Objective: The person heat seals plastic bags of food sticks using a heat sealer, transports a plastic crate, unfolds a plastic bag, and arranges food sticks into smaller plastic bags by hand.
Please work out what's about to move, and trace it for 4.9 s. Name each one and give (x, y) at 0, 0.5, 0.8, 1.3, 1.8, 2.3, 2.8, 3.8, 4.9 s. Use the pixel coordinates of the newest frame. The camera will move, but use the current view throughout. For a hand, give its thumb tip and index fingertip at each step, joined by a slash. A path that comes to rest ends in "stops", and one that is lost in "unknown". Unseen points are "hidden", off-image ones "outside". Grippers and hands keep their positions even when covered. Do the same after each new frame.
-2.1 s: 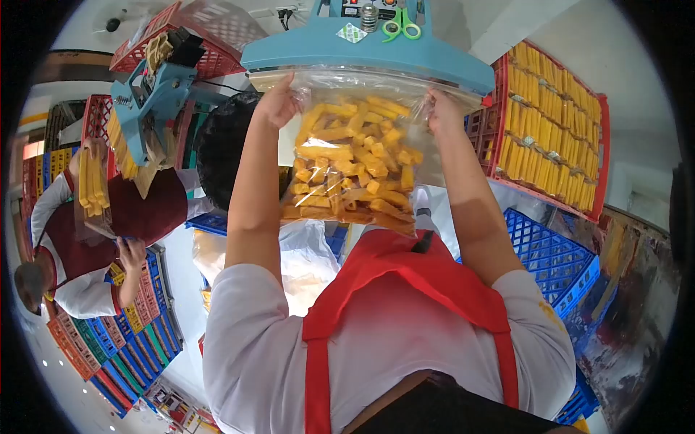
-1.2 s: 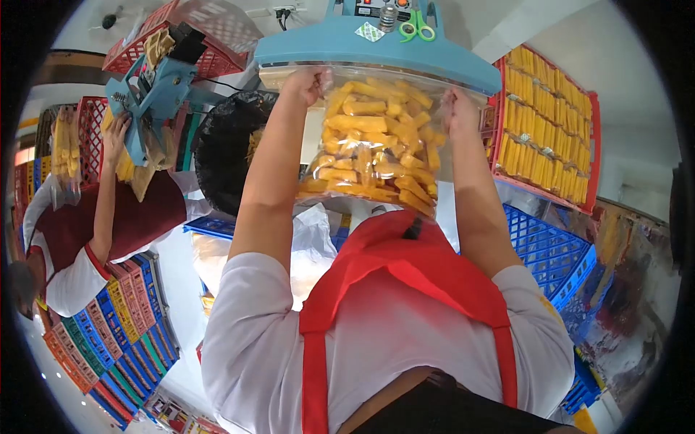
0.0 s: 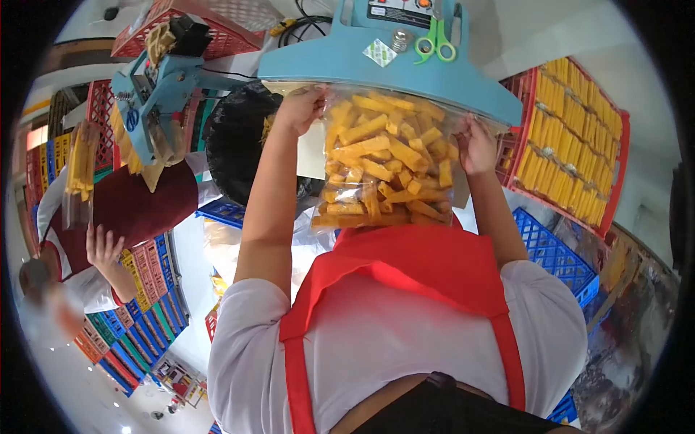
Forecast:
large clear plastic bag of yellow food sticks: (388, 158) (393, 163) (399, 165) (396, 165) (404, 169) (402, 169) (395, 169) (380, 170) (385, 173)
left hand: (322, 88)/(328, 86) (320, 90)/(326, 85) (291, 71)/(296, 98) (308, 128)/(330, 128) (323, 144)/(348, 142) (317, 142)/(349, 142) (324, 148)/(350, 146) (324, 148)/(347, 141) (324, 151)/(352, 150)
right hand: (473, 116)/(470, 113) (486, 132)/(479, 135) (498, 72)/(495, 68) (488, 71)/(487, 70) (489, 75)/(488, 74) (485, 76)/(489, 73) (475, 74)/(482, 71) stops

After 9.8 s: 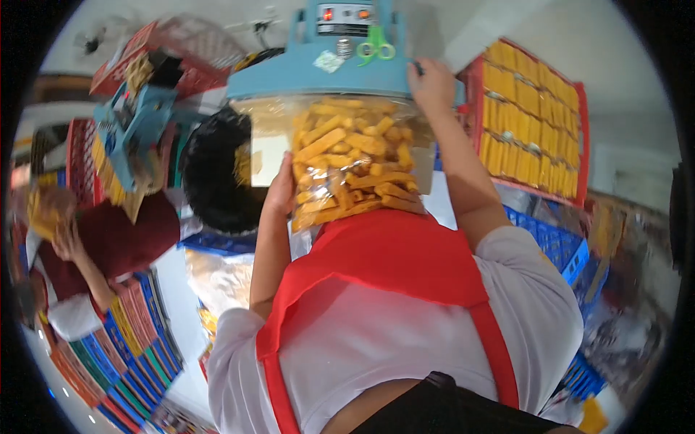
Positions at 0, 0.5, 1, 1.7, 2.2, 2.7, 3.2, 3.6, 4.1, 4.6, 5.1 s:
left hand: (289, 153)/(314, 154) (288, 154)/(312, 153) (283, 154)/(308, 150) (285, 156)/(308, 155) (274, 146)/(254, 134) stops

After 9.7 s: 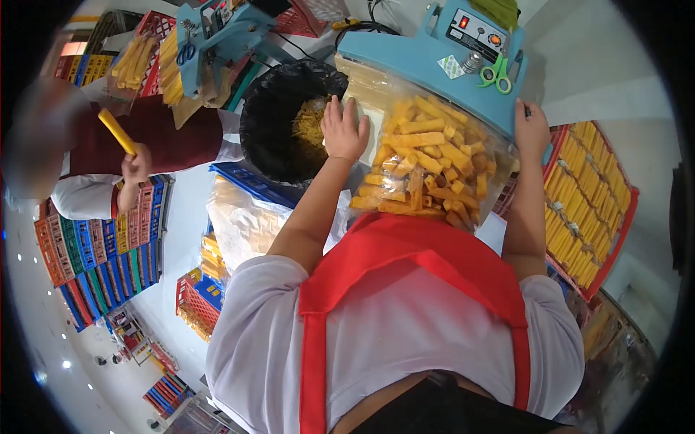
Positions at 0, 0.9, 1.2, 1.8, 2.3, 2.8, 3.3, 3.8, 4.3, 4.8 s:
large clear plastic bag of yellow food sticks: (427, 158) (427, 158) (427, 158) (430, 157) (434, 153) (444, 160) (463, 191) (461, 231) (494, 280) (450, 153)
left hand: (364, 119)/(352, 100) (364, 121)/(351, 101) (355, 119)/(347, 105) (372, 83)/(376, 81) (395, 71)/(397, 73) (394, 93)/(392, 98) (387, 132)/(394, 132) (388, 165)/(398, 166) (407, 181)/(426, 163) (358, 48)/(372, 46)
right hand: (521, 101)/(524, 107) (522, 106)/(526, 108) (521, 106)/(526, 108) (527, 96)/(532, 101) (527, 96)/(533, 101) (527, 97)/(530, 99) (526, 186)/(527, 183) (505, 248)/(487, 239) (495, 251)/(501, 214) (470, 182)/(481, 153)

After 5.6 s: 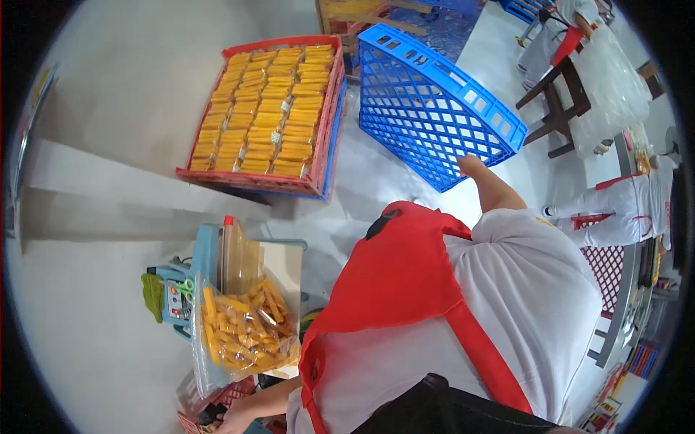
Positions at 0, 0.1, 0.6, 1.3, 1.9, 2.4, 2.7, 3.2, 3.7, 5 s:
blue plastic lattice crate: (434, 114) (437, 109) (452, 99) (447, 99) (506, 52) (417, 55) (372, 54) (345, 47) (348, 14) (262, 88)
left hand: (200, 419)/(193, 407) (203, 422)/(196, 414) (409, 73)/(411, 70) (435, 65)/(436, 70) outside outside outside/(342, 8) unknown
right hand: (455, 159)/(461, 172) (470, 159)/(474, 167) (532, 123)/(539, 126) (517, 130)/(511, 135) (564, 61)/(559, 58) (475, 147)/(443, 115) (423, 142)/(418, 132) (394, 114)/(390, 124) outside (260, 21)/(263, 25)

